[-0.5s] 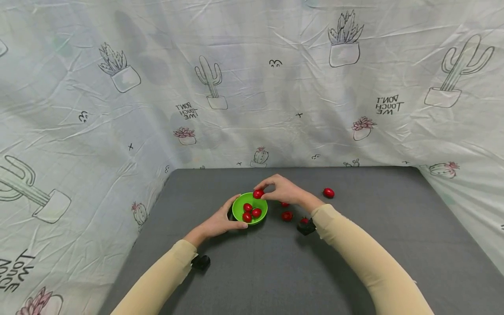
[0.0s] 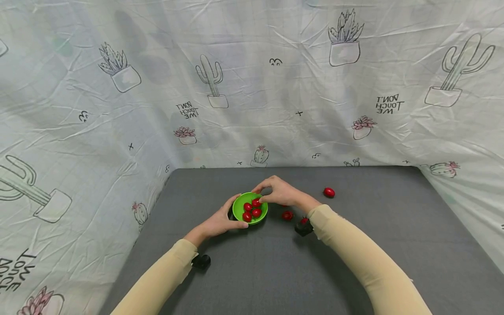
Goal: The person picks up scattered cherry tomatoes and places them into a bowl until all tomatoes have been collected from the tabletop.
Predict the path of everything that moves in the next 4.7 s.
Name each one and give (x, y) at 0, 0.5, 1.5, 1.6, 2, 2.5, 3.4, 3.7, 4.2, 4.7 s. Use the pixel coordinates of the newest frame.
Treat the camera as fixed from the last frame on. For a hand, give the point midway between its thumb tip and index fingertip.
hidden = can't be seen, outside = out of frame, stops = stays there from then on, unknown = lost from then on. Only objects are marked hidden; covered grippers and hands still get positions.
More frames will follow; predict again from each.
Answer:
right hand: (254, 198) (257, 195) (305, 177) (310, 176) (325, 179) (334, 187) (331, 195) stops

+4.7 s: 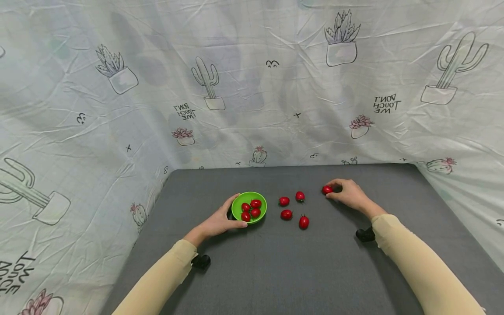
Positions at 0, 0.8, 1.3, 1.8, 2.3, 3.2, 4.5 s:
red cherry tomato: (328, 189) (316, 182) (294, 183) (275, 185) (258, 190) (250, 194) (248, 199)
right hand: (325, 191) (314, 185) (291, 184) (272, 187) (255, 192) (247, 196) (279, 182)

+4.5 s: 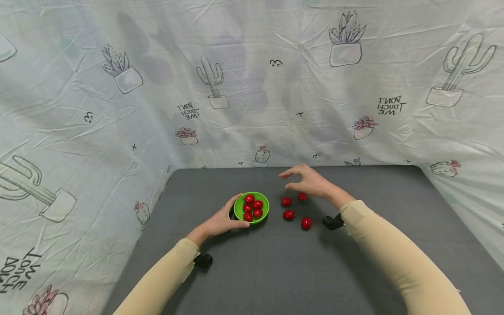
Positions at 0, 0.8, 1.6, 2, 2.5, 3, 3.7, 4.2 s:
red cherry tomato: (306, 223) (306, 223) (306, 223) (306, 223) (306, 223) (307, 223) (304, 216) (289, 202)
right hand: (281, 182) (299, 197) (305, 217) (305, 222) (304, 224) (304, 225) (302, 218) (287, 204)

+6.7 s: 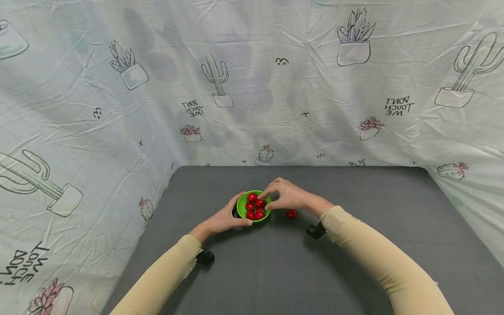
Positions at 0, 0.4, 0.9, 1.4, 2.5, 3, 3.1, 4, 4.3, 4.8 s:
red cherry tomato: (305, 196) (305, 196) (305, 196) (305, 196) (305, 196) (305, 196) (305, 196) (306, 195) (305, 190) (299, 183)
right hand: (260, 205) (267, 197) (282, 188) (297, 186) (304, 199) (303, 198) (303, 197) (304, 196) (303, 191) (297, 185)

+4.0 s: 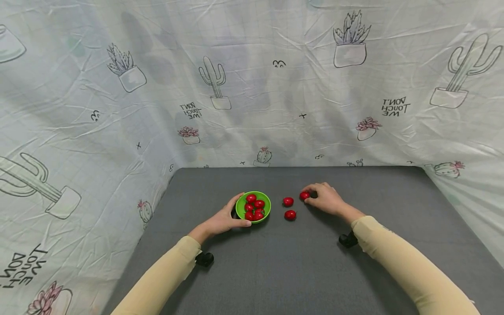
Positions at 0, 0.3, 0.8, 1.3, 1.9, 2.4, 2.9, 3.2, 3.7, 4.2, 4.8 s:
red cherry tomato: (305, 195) (304, 191) (298, 184) (288, 180) (272, 182) (263, 187) (259, 194) (258, 198) (256, 201) (254, 206) (254, 206)
right hand: (303, 197) (302, 192) (295, 185) (286, 181) (269, 184) (260, 190) (255, 196) (254, 199) (253, 202) (254, 198) (268, 193)

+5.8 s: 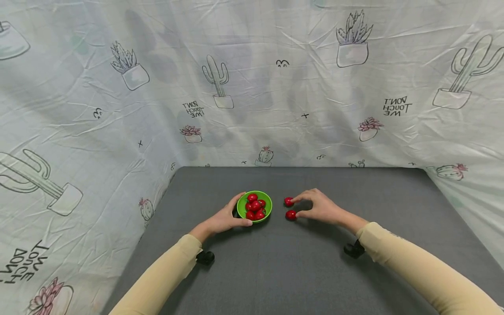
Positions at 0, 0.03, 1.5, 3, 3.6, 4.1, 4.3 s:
red cherry tomato: (291, 214) (291, 214) (291, 215) (279, 192) (261, 189) (249, 196) (246, 199)
right hand: (292, 210) (292, 211) (289, 217) (276, 194) (257, 192) (246, 199) (243, 201)

